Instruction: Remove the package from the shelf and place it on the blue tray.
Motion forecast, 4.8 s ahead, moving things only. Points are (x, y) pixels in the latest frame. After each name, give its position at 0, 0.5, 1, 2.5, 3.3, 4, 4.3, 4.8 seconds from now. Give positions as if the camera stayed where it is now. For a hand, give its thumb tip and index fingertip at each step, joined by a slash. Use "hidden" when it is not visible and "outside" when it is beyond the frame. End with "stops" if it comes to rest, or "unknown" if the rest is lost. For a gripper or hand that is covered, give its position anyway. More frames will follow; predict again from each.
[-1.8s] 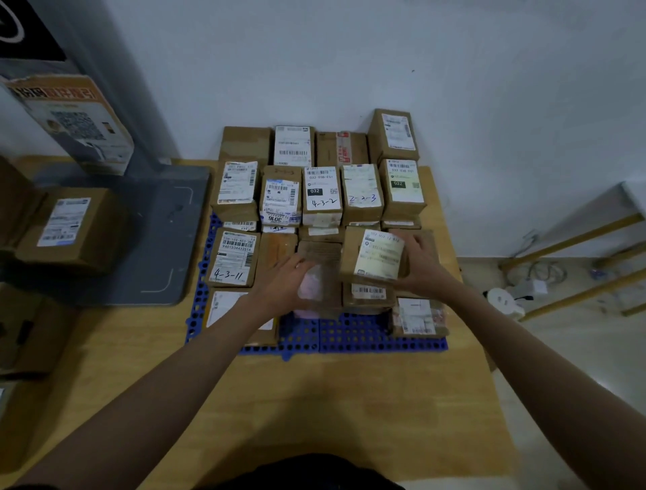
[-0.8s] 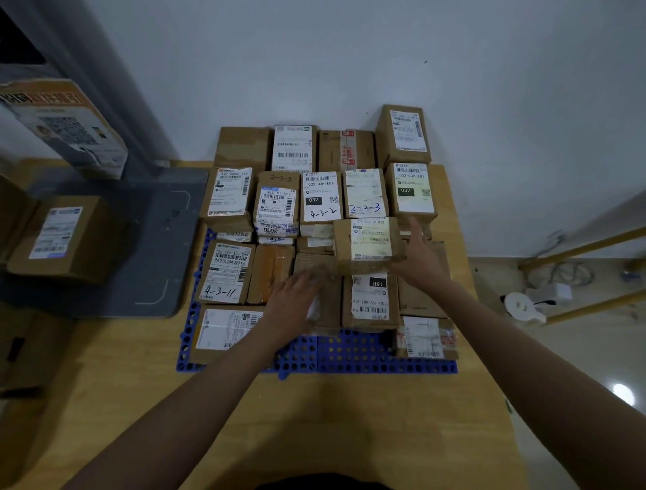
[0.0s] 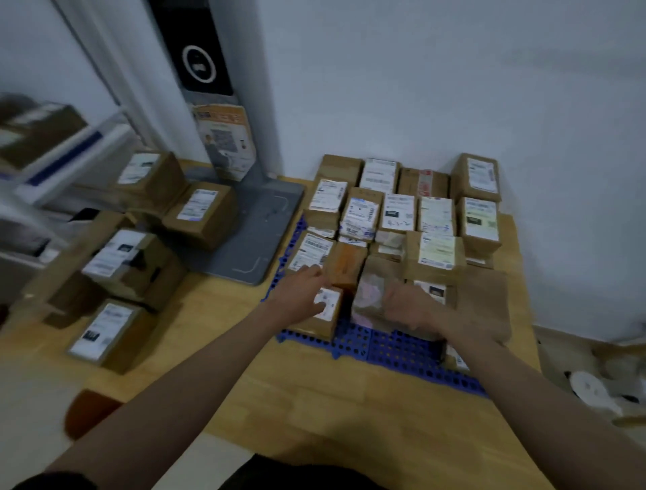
long narrow cardboard box: (76, 258) (76, 258) (76, 258) (149, 208) (373, 314) (396, 346) (397, 341) (401, 340)
left hand: (326, 301)/(329, 283) (210, 310)/(210, 294) (81, 301)/(81, 279) (84, 252)/(79, 215) (301, 329)/(316, 286) (342, 348)/(351, 311) (341, 343)/(350, 309) (348, 345)/(353, 310)
right hand: (389, 312)/(396, 319) (271, 310)/(273, 298) (149, 307)/(152, 299) (165, 222)/(184, 206) (403, 339)/(437, 324) (444, 383)/(456, 374) (451, 374)/(459, 361) (449, 368)/(464, 355)

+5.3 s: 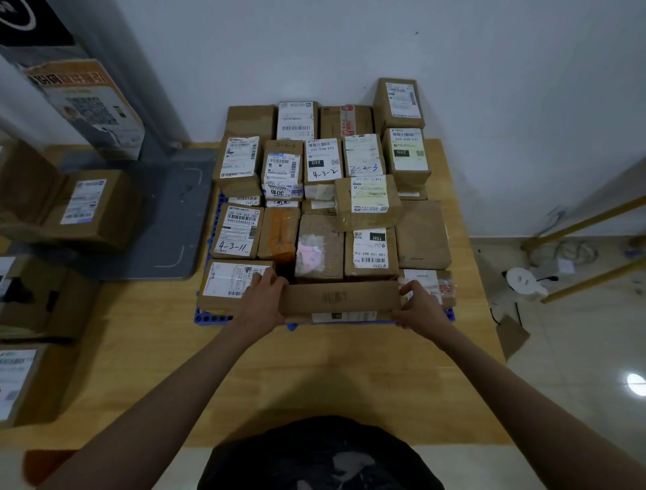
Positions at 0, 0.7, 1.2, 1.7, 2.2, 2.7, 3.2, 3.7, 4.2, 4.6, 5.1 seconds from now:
left hand: (281, 317)/(284, 282) (304, 311)/(301, 282) (313, 306)/(307, 289) (317, 306)/(310, 294) (320, 307)/(310, 290) (269, 296)/(253, 269) (272, 297)/(256, 267) (267, 297)/(255, 269) (188, 313)/(180, 299) (69, 360)/(59, 355) outside
right hand: (393, 315)/(400, 295) (382, 309)/(391, 289) (396, 312)/(404, 293) (400, 309)/(407, 289) (408, 315)/(410, 290) (343, 303)/(338, 287) (334, 319)/(323, 295) (331, 316)/(330, 297) (260, 307)/(256, 291) (159, 342)/(161, 323) (51, 392)/(66, 368)

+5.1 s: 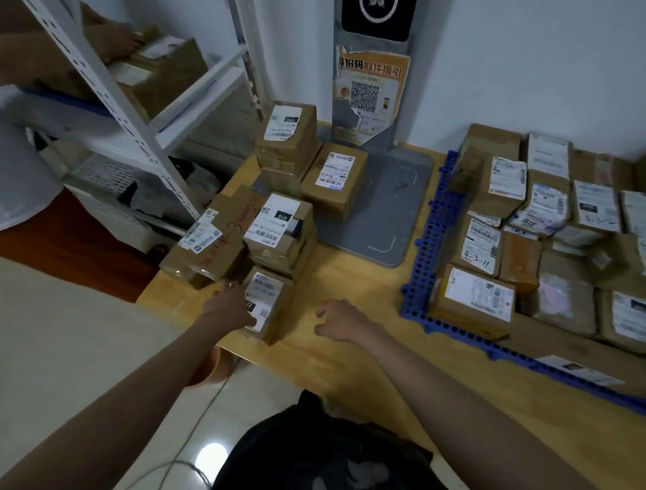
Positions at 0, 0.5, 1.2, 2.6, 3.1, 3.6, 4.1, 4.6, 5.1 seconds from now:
cardboard box labelled 122: (263, 302) (265, 308) (344, 323) (572, 259) (582, 260) (588, 258) stops
left hand: (255, 323)/(243, 285) (253, 348)/(242, 312) (326, 355)/(322, 319) (560, 285)/(551, 259) (579, 288)/(563, 256) (548, 293)/(545, 259) (474, 307)/(469, 271) (368, 313)/(356, 281) (275, 252)/(264, 227)
right hand: (316, 328)/(315, 310) (270, 351)/(286, 319) (349, 363)/(363, 333) (594, 297)/(611, 264) (603, 297)/(618, 273) (614, 312)/(628, 299) (536, 316)/(537, 290) (429, 305)/(424, 279) (311, 269)/(316, 251)

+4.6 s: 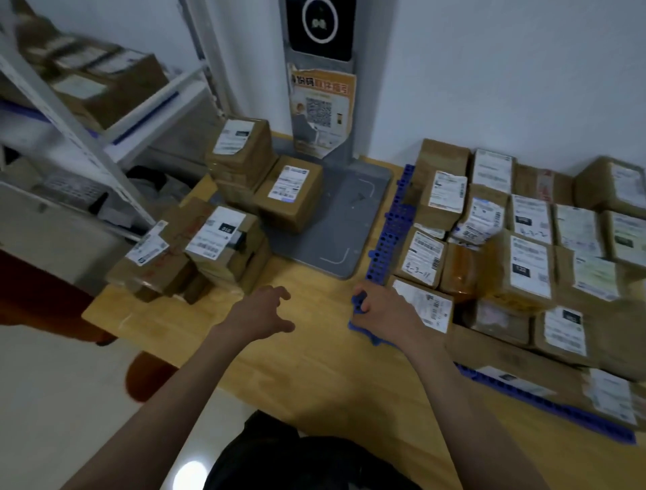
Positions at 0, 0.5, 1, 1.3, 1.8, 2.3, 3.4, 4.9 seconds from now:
black-taped cardboard box labelled 010: hidden hidden (231, 236) (264, 240) (347, 273) (435, 271) (463, 244) (464, 250)
left hand: (297, 325)/(290, 293) (212, 264)/(202, 239) (213, 265)/(210, 230) (243, 265)/(244, 229) (326, 303)/(329, 261) (419, 304)/(415, 261) (450, 264)/(449, 243) (219, 280)/(218, 250)
right hand: (353, 316)/(352, 291) (245, 281)/(255, 263) (228, 263)/(238, 251) (258, 270)/(269, 253) (345, 315)/(357, 293) (442, 314)/(457, 291) (468, 280)/(493, 262) (245, 286)/(258, 276)

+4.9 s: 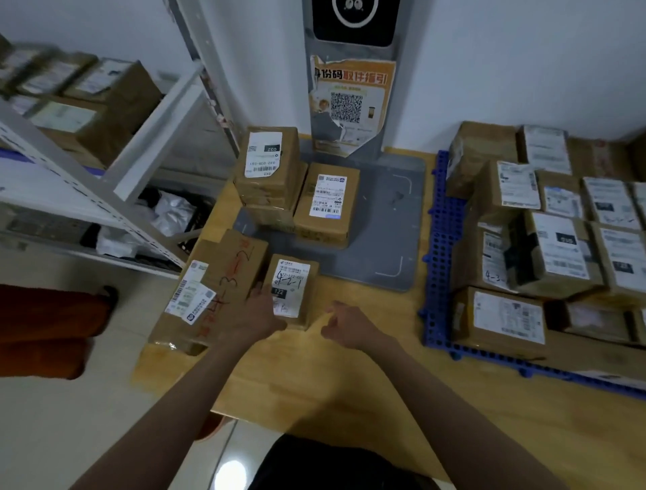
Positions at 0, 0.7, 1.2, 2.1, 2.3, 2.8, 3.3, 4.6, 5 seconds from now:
cardboard box marked 4-2-1: (290, 289) (315, 302) (407, 324) (636, 409) outside outside outside outside outside
left hand: (287, 326)/(274, 289) (300, 334)/(297, 294) (402, 377)/(402, 317) outside outside outside outside outside outside
right hand: (322, 330)/(327, 312) (328, 345)/(336, 314) (423, 380)/(439, 348) outside outside outside outside outside outside

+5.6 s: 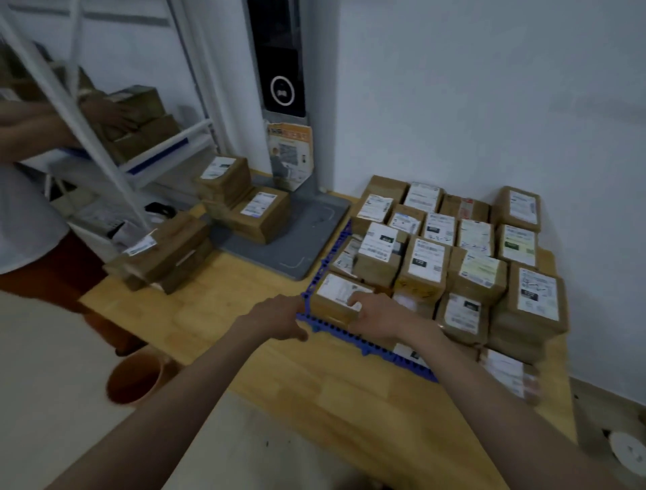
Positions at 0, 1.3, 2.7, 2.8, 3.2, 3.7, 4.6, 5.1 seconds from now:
cardboard box with blue-marked white label: (260, 210) (260, 210) (272, 223) (272, 229) (269, 239) (291, 246) (306, 250) (335, 201)
left hand: (309, 336)/(303, 309) (217, 266)/(215, 254) (237, 229)/(240, 209) (237, 235)/(244, 220) (236, 244)/(238, 228) (246, 254)/(265, 227) (260, 267)/(282, 236) (287, 219)/(306, 182)
right hand: (349, 325)/(345, 300) (243, 262)/(249, 251) (251, 227)/(274, 222) (252, 233)/(275, 228) (250, 249)/(274, 238) (267, 266)/(294, 247) (277, 269)/(299, 251) (314, 228)/(331, 205)

